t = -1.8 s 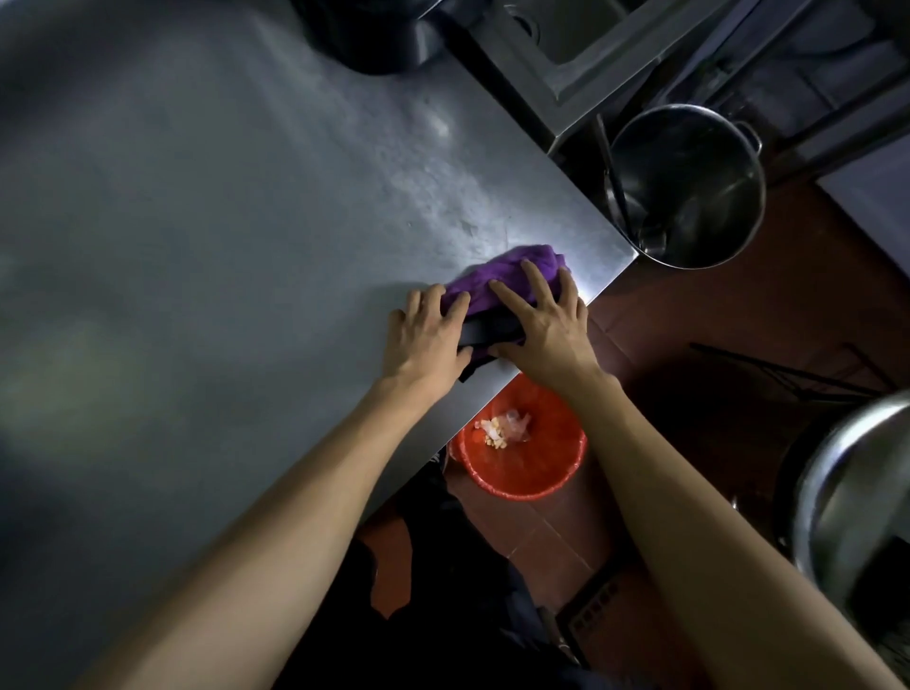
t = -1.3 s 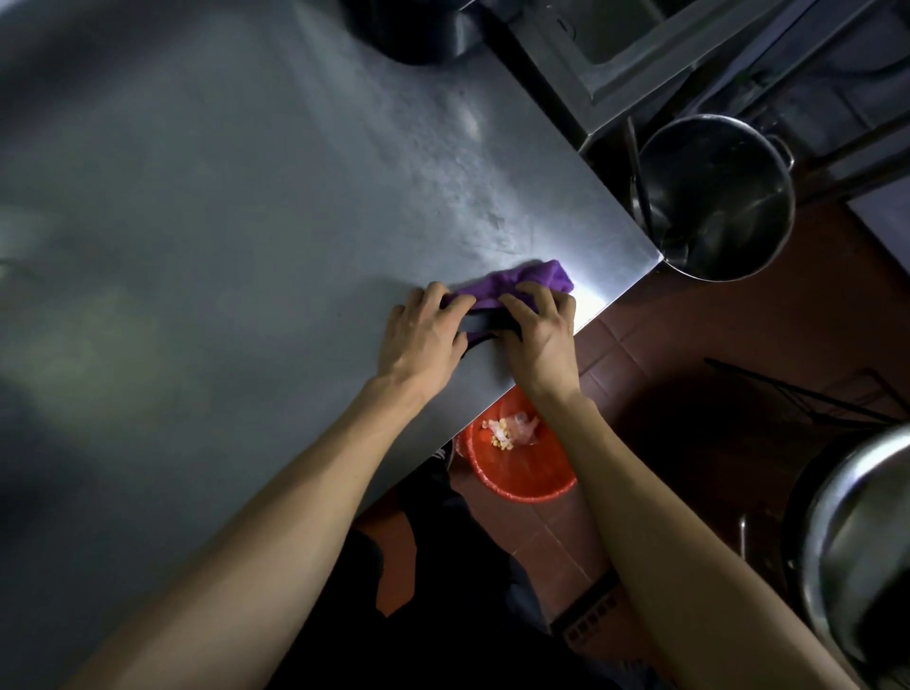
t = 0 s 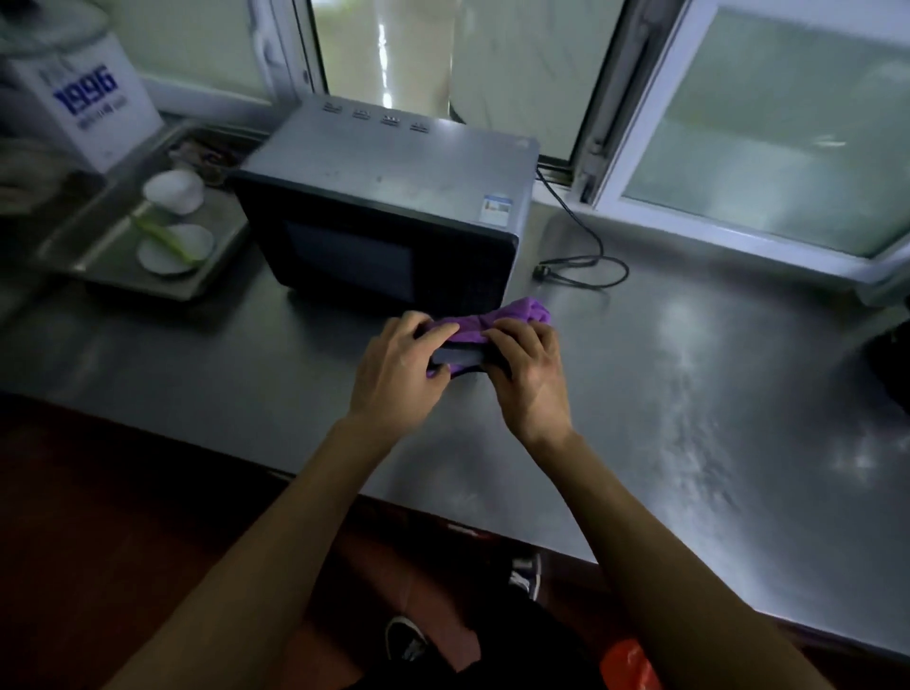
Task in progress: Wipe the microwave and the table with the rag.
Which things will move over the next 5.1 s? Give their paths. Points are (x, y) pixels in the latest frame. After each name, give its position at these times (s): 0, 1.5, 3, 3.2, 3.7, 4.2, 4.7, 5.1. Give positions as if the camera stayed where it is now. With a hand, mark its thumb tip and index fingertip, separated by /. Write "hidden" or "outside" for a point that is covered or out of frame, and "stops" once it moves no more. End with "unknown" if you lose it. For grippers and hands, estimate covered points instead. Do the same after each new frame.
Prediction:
purple and black rag: (481, 336) (463, 186) (294, 132) (305, 133) (432, 166) (498, 177) (454, 156) (361, 133)
left hand: (441, 367)/(448, 322) (383, 195)/(391, 180) (223, 161)/(243, 161) (246, 165)/(258, 155) (366, 190)/(375, 179) (405, 207)/(418, 196) (340, 194)/(353, 185) (259, 169)/(277, 171)
right hand: (491, 361)/(493, 334) (416, 188)/(461, 180) (268, 153)/(284, 132) (282, 156)/(295, 138) (407, 182)/(420, 171) (467, 191)/(480, 177) (423, 166)/(438, 152) (330, 146)/(349, 132)

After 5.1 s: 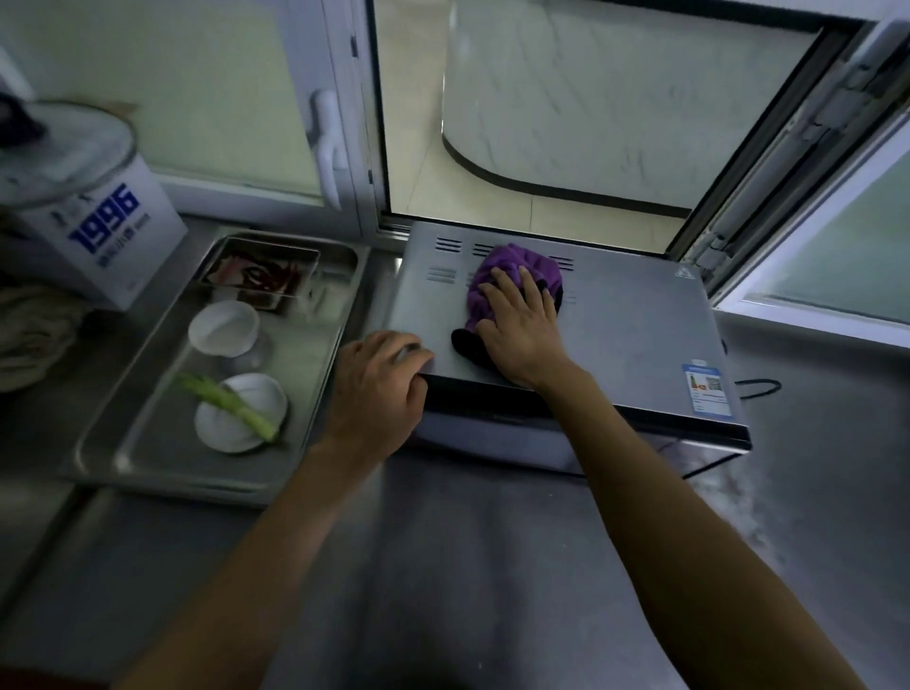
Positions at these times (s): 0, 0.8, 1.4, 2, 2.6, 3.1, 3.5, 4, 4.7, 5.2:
purple and black rag: (512, 292) (444, 316) (645, 340) (670, 312) (650, 373) (583, 415) (617, 435) (713, 452) (584, 443) (423, 416)
left hand: (411, 374)/(424, 364) (370, 355)/(383, 335) (562, 368)/(561, 351) (589, 374)/(589, 359) (532, 383)/(535, 374) (463, 392)/(492, 380) (509, 392)/(532, 382) (584, 401)/(609, 400) (462, 376)/(485, 372) (353, 345)/(398, 359)
right hand: (481, 317)/(484, 283) (416, 355)/(425, 311) (614, 369)/(617, 330) (632, 326)/(635, 298) (597, 382)/(622, 359) (537, 408)/(597, 414) (583, 421)/(633, 439) (689, 432)/(736, 452) (561, 417)/(605, 439) (392, 396)/(443, 412)

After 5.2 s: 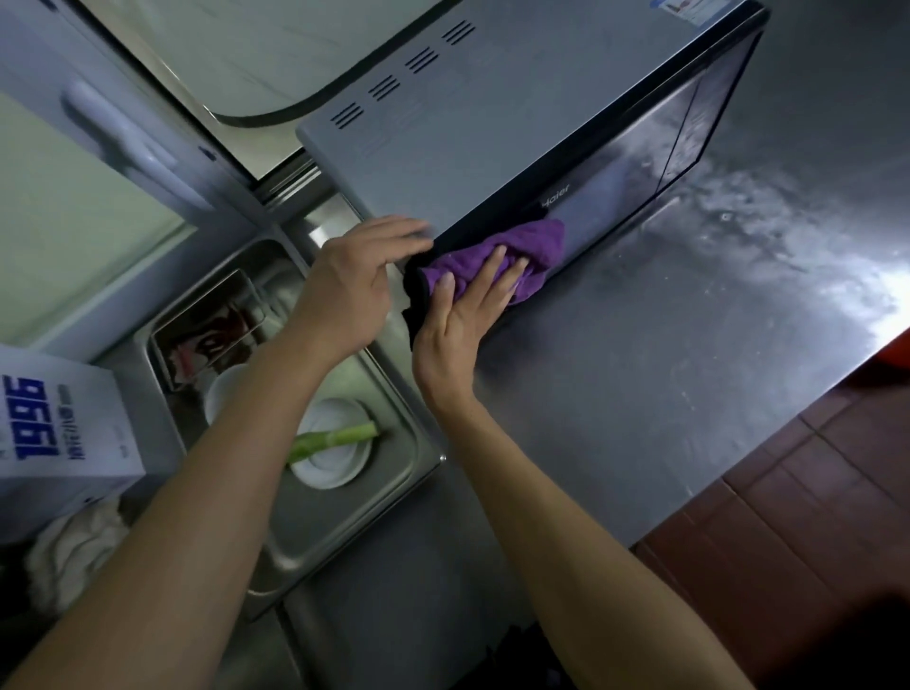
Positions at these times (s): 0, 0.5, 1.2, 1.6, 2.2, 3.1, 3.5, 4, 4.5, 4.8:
purple and black rag: (486, 267) (532, 253) (712, 107) (693, 143) (566, 252) (564, 260) (667, 175) (680, 166) (643, 256) (630, 341)
left hand: (372, 262)/(421, 234) (485, 223)/(504, 193) (658, 108)/(675, 74) (624, 134)/(648, 112) (499, 227)/(529, 198) (540, 222)/(546, 192) (627, 165)/(634, 135) (635, 161)/(637, 136) (601, 297)/(604, 269) (596, 385)/(589, 360)
right hand: (446, 275)/(497, 251) (490, 257)/(537, 236) (688, 100)/(724, 88) (674, 131)/(703, 126) (542, 243)/(576, 236) (534, 252)/(572, 241) (656, 157)/(682, 153) (657, 159)/(684, 151) (631, 272)/(652, 237) (625, 343)/(635, 313)

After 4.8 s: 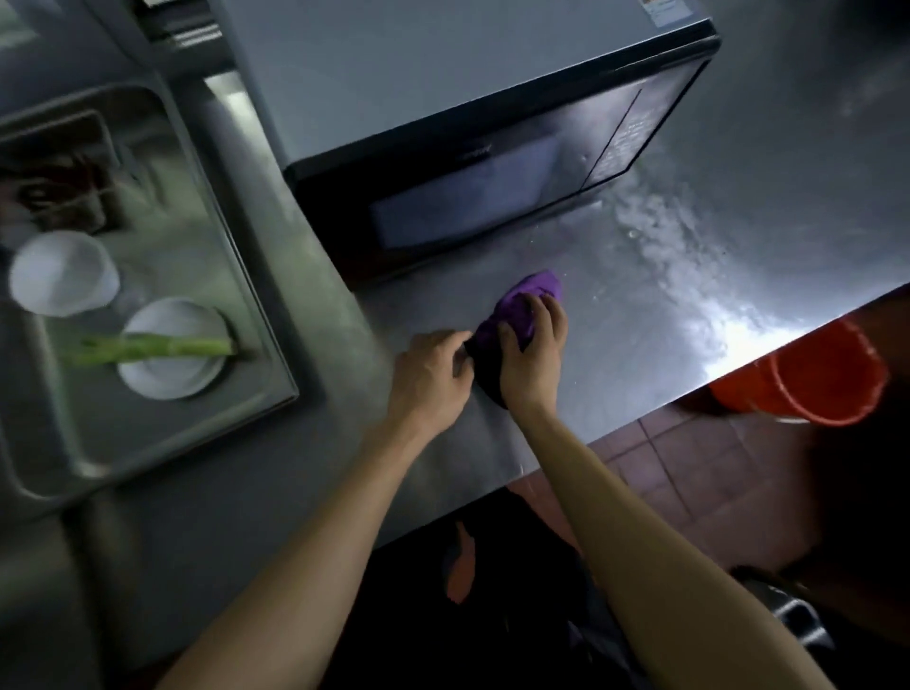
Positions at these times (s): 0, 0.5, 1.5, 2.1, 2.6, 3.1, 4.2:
purple and black rag: (512, 324) (519, 325) (435, 311) (403, 297) (459, 276) (568, 231) (608, 301)
left hand: (467, 358)/(469, 332) (500, 370)/(490, 345) (426, 360)/(416, 328) (400, 350)/(386, 307) (450, 334)/(440, 283) (551, 284)/(549, 233) (589, 362)/(593, 312)
right hand: (506, 325)/(525, 298) (522, 339)/(519, 321) (471, 342)/(440, 307) (426, 334)/(414, 296) (486, 311)/(468, 268) (594, 264)/(577, 222) (638, 345)/(622, 304)

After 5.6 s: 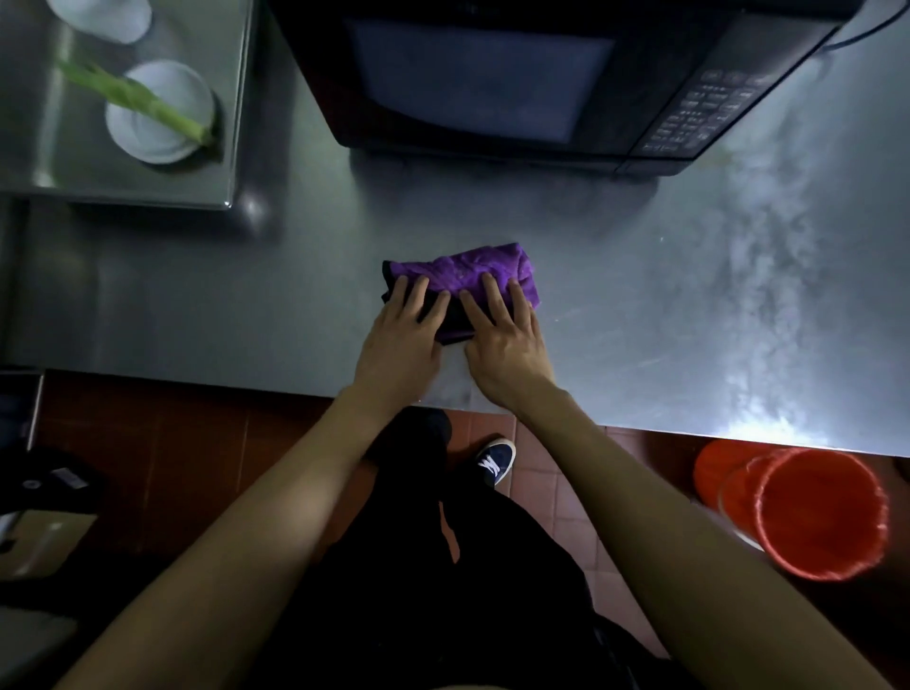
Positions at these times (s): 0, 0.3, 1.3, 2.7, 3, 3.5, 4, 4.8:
purple and black rag: (461, 287) (409, 211) (563, 194) (490, 331) (491, 333) (643, 340) (875, 353) outside
left hand: (432, 344)/(440, 295) (379, 259)/(389, 213) (522, 238)/(541, 187) (421, 366)/(443, 331) (420, 372)/(437, 344) (554, 368)/(574, 352) (766, 340)/(781, 322) outside
right hand: (474, 341)/(469, 292) (425, 263)/(422, 215) (571, 246)/(575, 192) (458, 356)/(500, 316) (448, 363)/(493, 310) (621, 387)/(641, 337) (847, 383)/(891, 348) outside

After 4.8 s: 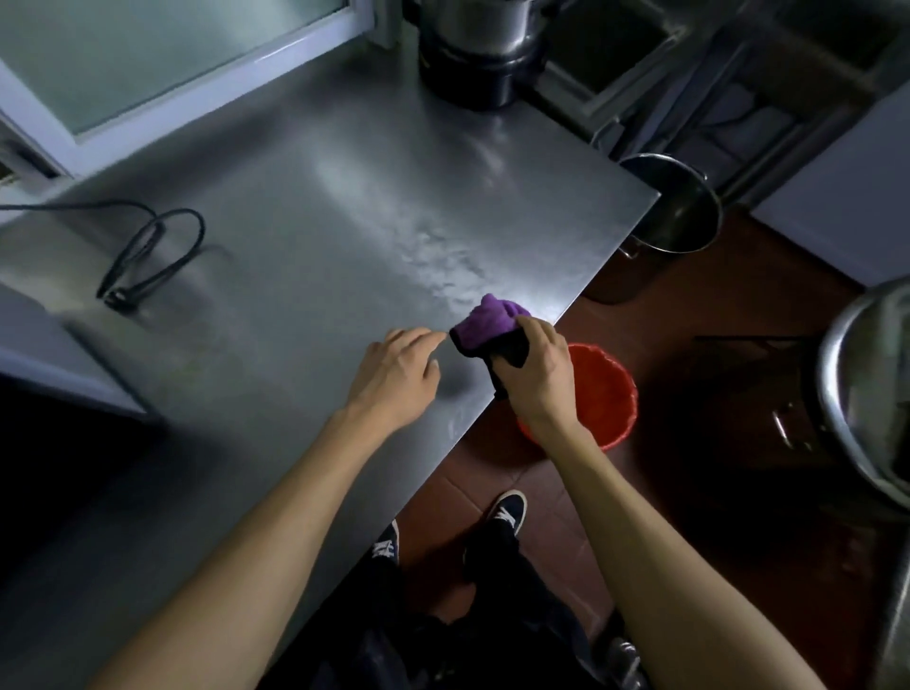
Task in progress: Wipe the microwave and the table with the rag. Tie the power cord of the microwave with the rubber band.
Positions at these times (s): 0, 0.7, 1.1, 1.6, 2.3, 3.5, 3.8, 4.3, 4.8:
purple and black rag: (492, 334) (573, 266) (576, 216) (552, 246) (550, 242) (569, 232) stops
left hand: (429, 358)/(437, 329) (561, 272)/(566, 247) (569, 212)/(571, 186) (551, 244)/(553, 222) (560, 257)/(547, 238) (250, 362)/(229, 348) (213, 351)/(189, 333) (145, 280)/(108, 258) (135, 258)/(111, 237)
right hand: (494, 355)/(515, 319) (606, 267)/(624, 236) (600, 206)/(614, 181) (576, 230)/(570, 215) (586, 231)/(575, 222) (298, 315)/(288, 309) (258, 310)/(249, 300) (193, 246)/(179, 229) (176, 234)/(153, 203)

